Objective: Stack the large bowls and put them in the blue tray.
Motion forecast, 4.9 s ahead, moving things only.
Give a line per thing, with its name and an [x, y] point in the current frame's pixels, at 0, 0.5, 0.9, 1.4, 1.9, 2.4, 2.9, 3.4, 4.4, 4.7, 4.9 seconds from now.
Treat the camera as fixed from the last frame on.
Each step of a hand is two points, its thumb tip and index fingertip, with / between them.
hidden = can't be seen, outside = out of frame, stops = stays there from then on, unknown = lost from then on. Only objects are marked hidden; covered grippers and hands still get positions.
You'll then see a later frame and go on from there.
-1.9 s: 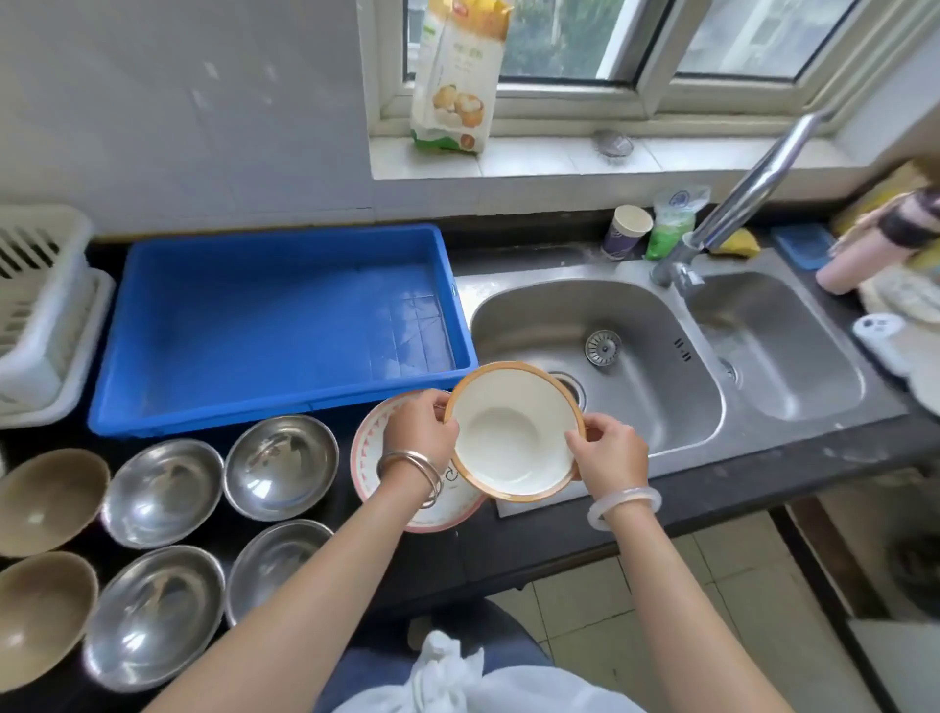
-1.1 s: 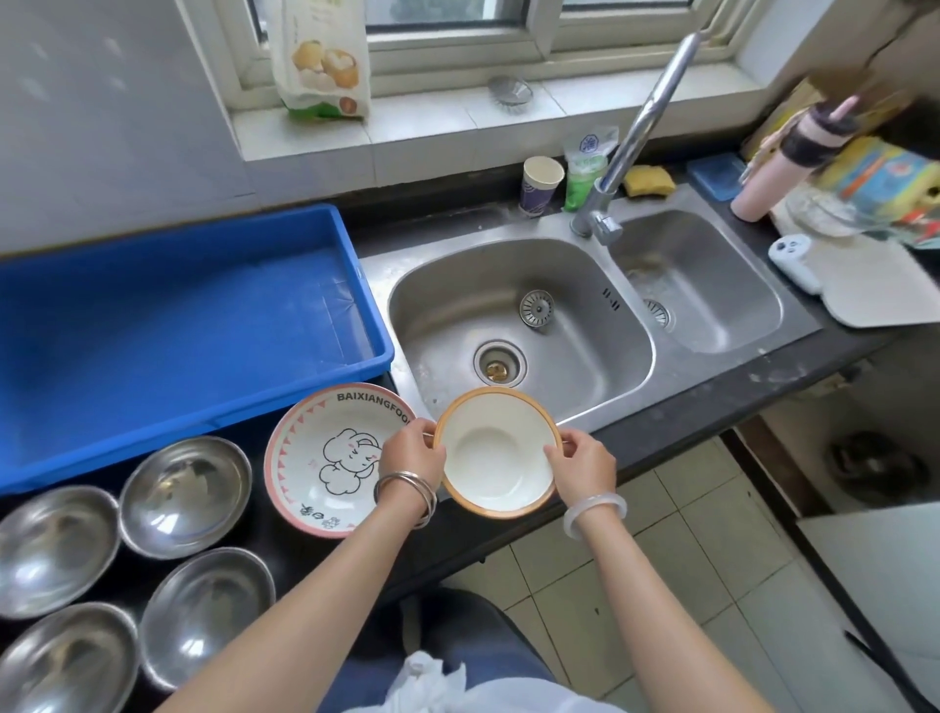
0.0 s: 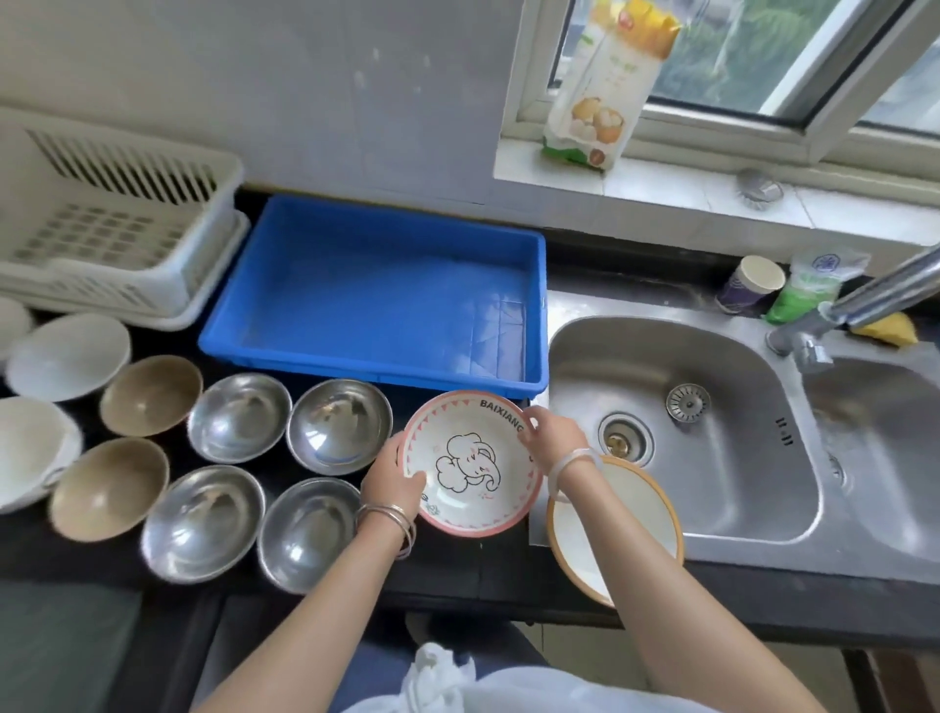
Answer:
large white bowl with orange rim: [617, 529] [617, 529] [617, 529] [617, 529] [617, 529] [617, 529] [617, 529] [617, 529] [604, 507] [549, 413] [479, 348]
large pink-rimmed elephant bowl: [468, 463] [460, 434] [405, 329] [351, 297] [348, 297] [335, 277] [333, 269] [313, 257] stops
left hand: [419, 478]/[415, 437] [386, 432]/[390, 395] [330, 316]/[328, 305] [289, 291]/[294, 270] [289, 303]/[295, 295] [281, 287]/[288, 279] [286, 286]/[282, 276] [377, 317]/[376, 312] [552, 473]/[565, 460] [497, 392]/[495, 386] [425, 344]/[428, 333]
right hand: [521, 427]/[519, 423] [527, 400]/[512, 395] [466, 313]/[459, 298] [396, 289]/[398, 279] [379, 297]/[378, 294] [364, 277]/[368, 275] [356, 267]/[360, 269] [432, 300]/[416, 305] [654, 497]/[648, 498] [601, 408]/[596, 408] [535, 350]/[529, 349]

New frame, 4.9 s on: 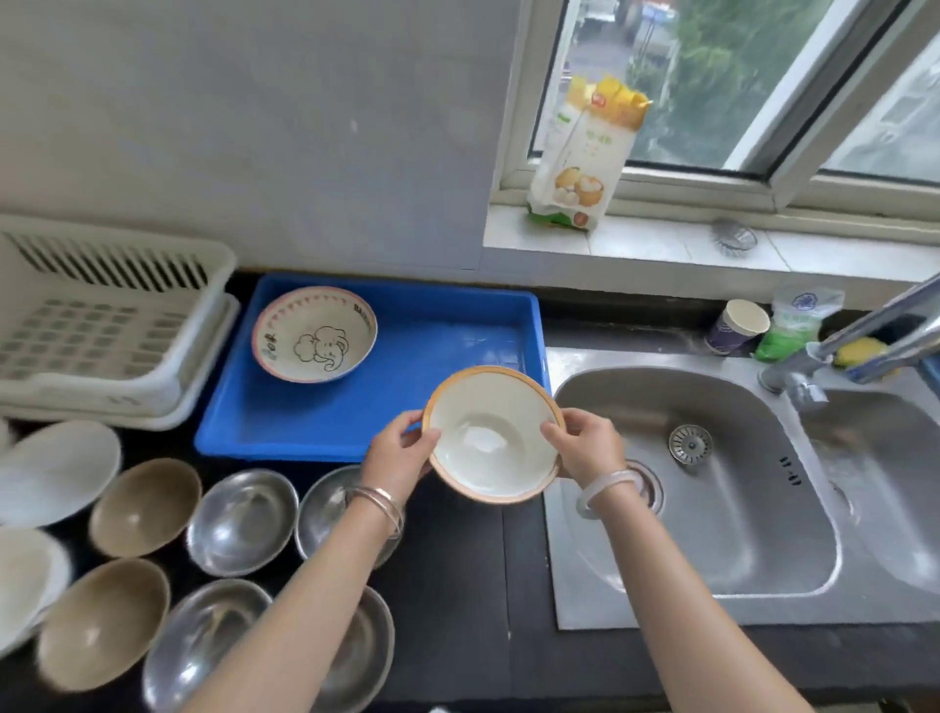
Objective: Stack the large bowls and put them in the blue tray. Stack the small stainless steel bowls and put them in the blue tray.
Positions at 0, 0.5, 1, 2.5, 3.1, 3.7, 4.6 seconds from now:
large white bowl with orange rim: [492, 434] [310, 315] [298, 318] [309, 325] stops
small stainless steel bowl: [338, 513] [338, 513] [338, 513] [338, 513] [402, 524] [447, 523] [409, 563]
small stainless steel bowl: [357, 651] [357, 651] [357, 651] [357, 651] [348, 643] [391, 526] [404, 513]
left hand: [435, 431]/[436, 418] [274, 334]/[273, 325] [264, 339]/[265, 326] [298, 576]/[294, 556] [313, 601]/[333, 584] [348, 523]/[349, 505] [365, 516]/[362, 490]
right hand: [545, 424]/[538, 422] [388, 317]/[383, 326] [363, 318]/[358, 320] [392, 499]/[398, 485] [447, 516]/[445, 501] [460, 516]/[456, 505] [451, 510]/[433, 515]

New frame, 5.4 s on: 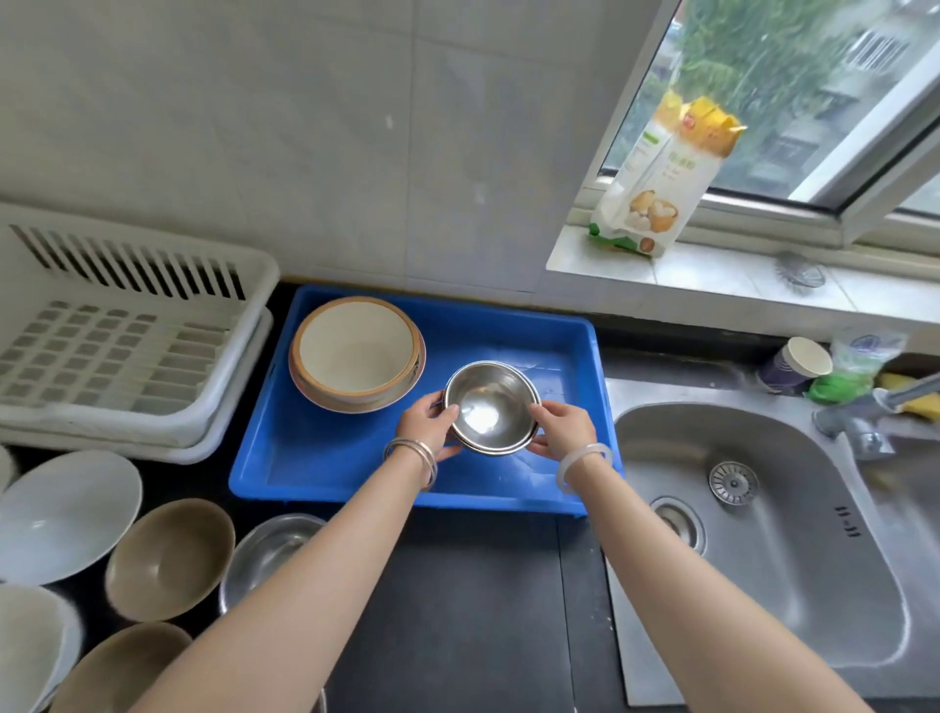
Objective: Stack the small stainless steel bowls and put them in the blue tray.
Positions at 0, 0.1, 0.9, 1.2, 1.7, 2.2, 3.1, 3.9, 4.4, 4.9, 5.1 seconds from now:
small stainless steel bowl: [492, 444] [490, 431] [470, 382] [469, 381] [479, 380] stops
small stainless steel bowl: [492, 406] [490, 395] [466, 348] [466, 347] [473, 362] stops
small stainless steel bowl: [267, 557] [267, 557] [267, 557] [267, 557] [267, 557] [267, 557] [347, 554] [420, 592] [400, 636] [441, 500] [475, 424]
small stainless steel bowl: [233, 711] [233, 711] [233, 711] [233, 711] [233, 711] [272, 709] [303, 685] [365, 585] [381, 580] [426, 448] [464, 379]
left hand: [455, 408]/[450, 394] [453, 404]/[449, 391] [444, 375]/[445, 369] [444, 375]/[445, 369] [409, 430]/[404, 421] outside/[221, 690] outside [317, 638]/[309, 610] [344, 630]/[334, 602] [379, 473]/[375, 460] [422, 394]/[419, 382]
right hand: [532, 406]/[526, 407] [528, 399]/[521, 401] [498, 360]/[497, 362] [503, 360]/[496, 362] [492, 398]/[478, 402] [343, 565]/[353, 532] [393, 558]/[386, 533] [429, 573]/[418, 552] [425, 565]/[412, 552] [475, 442]/[461, 435] [509, 380]/[501, 375]

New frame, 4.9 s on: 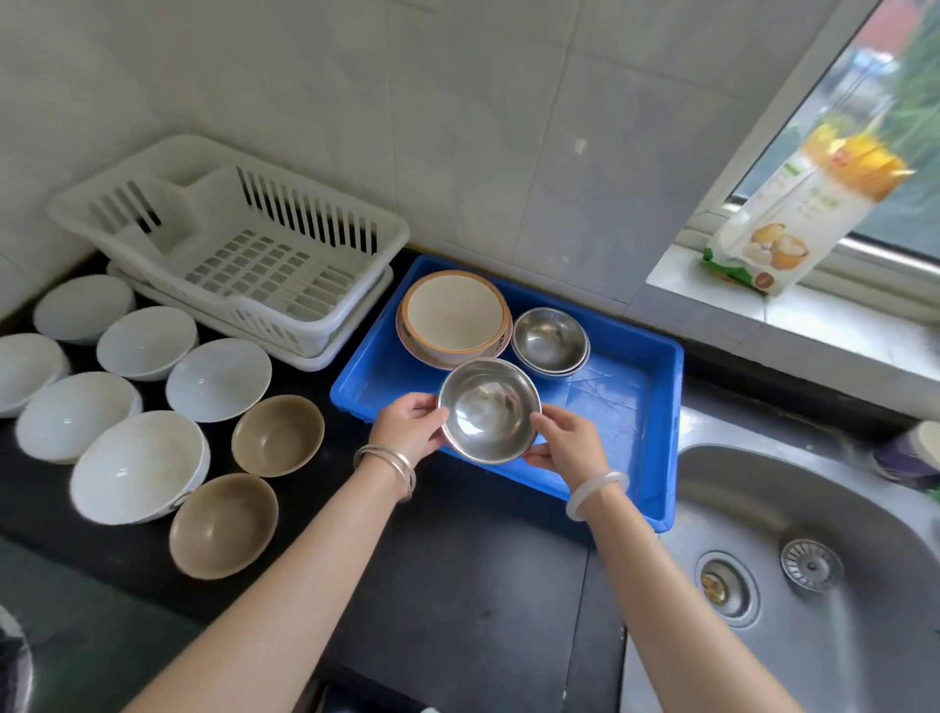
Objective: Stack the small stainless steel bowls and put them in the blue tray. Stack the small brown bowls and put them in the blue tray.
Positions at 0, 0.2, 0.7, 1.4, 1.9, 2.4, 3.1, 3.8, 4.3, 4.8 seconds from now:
small stainless steel bowl: [491, 454] [538, 401] [556, 358] stops
small stainless steel bowl: [489, 410] [540, 360] [560, 329] [553, 332] stops
small brown bowl: [278, 435] [278, 435] [278, 435] [278, 435] [278, 435] [278, 435] [265, 461] [260, 515] [383, 428] [591, 418]
small brown bowl: [223, 525] [223, 525] [223, 525] [223, 525] [223, 525] [223, 525] [261, 526] [287, 551] [399, 473] [586, 456]
left hand: [446, 413]/[445, 401] [498, 360]/[498, 351] [527, 336]/[528, 326] [535, 350]/[514, 319] [475, 401]/[468, 382] [248, 551]/[215, 523] [221, 554]/[216, 530] [225, 547]/[230, 525] [345, 441]/[347, 426] [558, 423]/[553, 412]
right hand: [533, 415]/[523, 406] [581, 371]/[575, 366] [598, 338]/[587, 338] [588, 344]/[588, 338] [552, 377]/[536, 382] [339, 449]/[345, 432] [313, 448]/[297, 443] [302, 499]/[305, 480] [431, 436]/[423, 421] [611, 452]/[607, 443]

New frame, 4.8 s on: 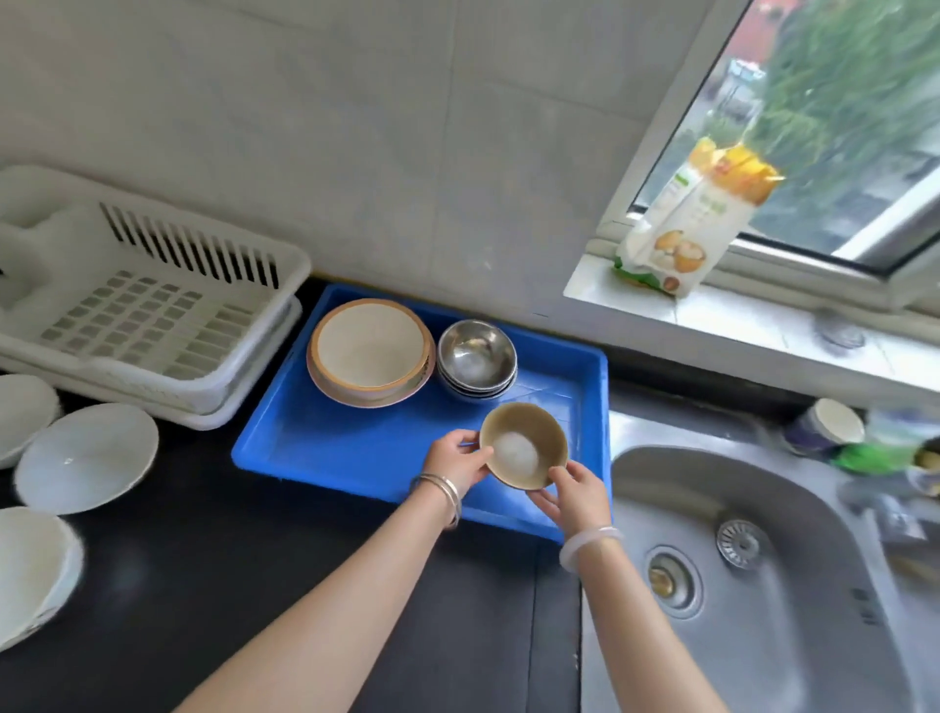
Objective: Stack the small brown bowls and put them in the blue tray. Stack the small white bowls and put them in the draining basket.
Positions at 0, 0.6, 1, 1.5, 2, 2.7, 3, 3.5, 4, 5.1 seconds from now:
small brown bowl: [523, 444] [552, 394] [553, 380] stops
small brown bowl: [523, 482] [547, 424] [549, 409] [550, 408] [551, 399] [551, 399] [551, 399] [551, 399] [551, 399] hidden
white bowl with dark outer pattern: [32, 576] [32, 576] [32, 576] [32, 576] [32, 576] [28, 569] [37, 566] [37, 602] outside [57, 381]
small white bowl: [87, 457] [87, 457] [87, 457] [87, 457] [87, 457] [95, 453] [102, 451] outside outside outside
left hand: [490, 454]/[485, 441] [524, 412]/[532, 400] [533, 402]/[545, 391] [536, 406]/[531, 388] [399, 452]/[394, 432] outside outside outside outside outside
right hand: [547, 475]/[541, 467] [567, 430]/[558, 424] [563, 409]/[570, 401] [568, 407]/[571, 406] [483, 446]/[467, 441] [132, 469]/[160, 449] [152, 461]/[159, 423] [56, 495]/[18, 507] [55, 522]/[44, 527] [63, 310]/[49, 309]

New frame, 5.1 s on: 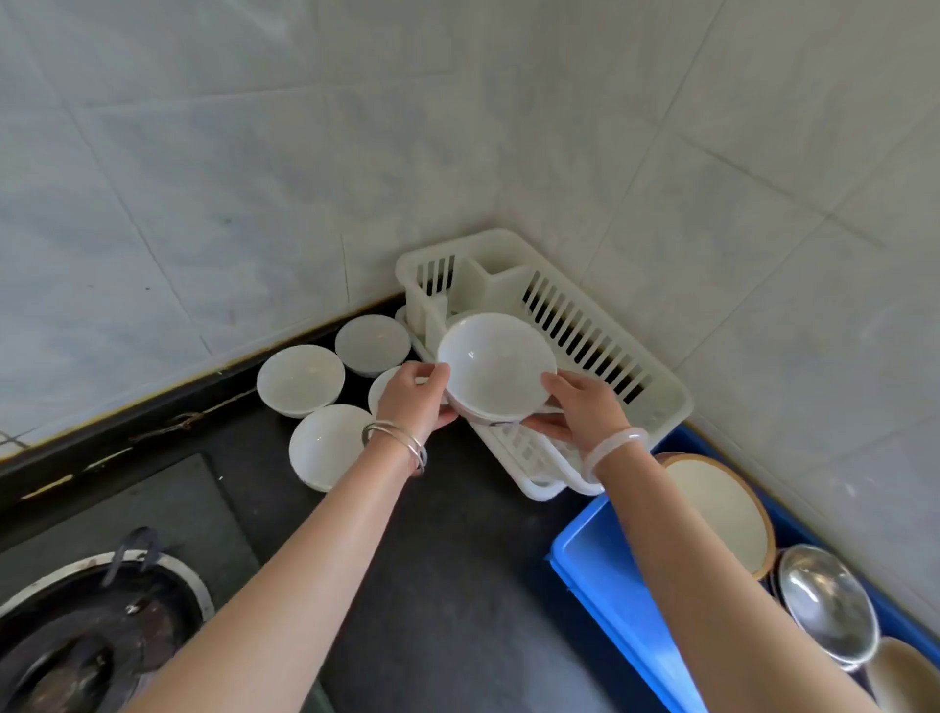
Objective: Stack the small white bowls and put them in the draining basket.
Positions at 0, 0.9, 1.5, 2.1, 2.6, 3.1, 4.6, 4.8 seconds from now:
white bowl with dark outer pattern: [492, 416] [519, 347] [521, 345] [497, 329] stops
small white bowl: [496, 366] [520, 318] stops
small white bowl: [329, 447] [329, 447] [329, 447] [329, 447] [341, 447] [343, 447] [459, 401] [542, 391]
small white bowl: [380, 390] [380, 390] [380, 390] [380, 390] [410, 398] [407, 384] [458, 352] [542, 344]
left hand: [445, 365]/[444, 367] [485, 323]/[490, 319] [485, 325]/[493, 324] [452, 340]/[451, 331] [321, 470]/[285, 431] [309, 465]/[295, 443] [417, 358]/[420, 337] [506, 349]/[518, 336]
right hand: [541, 377]/[535, 372] [548, 330]/[545, 335] [554, 319]/[546, 329] [516, 322]/[502, 324] [432, 421]/[438, 422] [439, 412]/[428, 401] [502, 320]/[493, 340] [579, 314]/[571, 344]

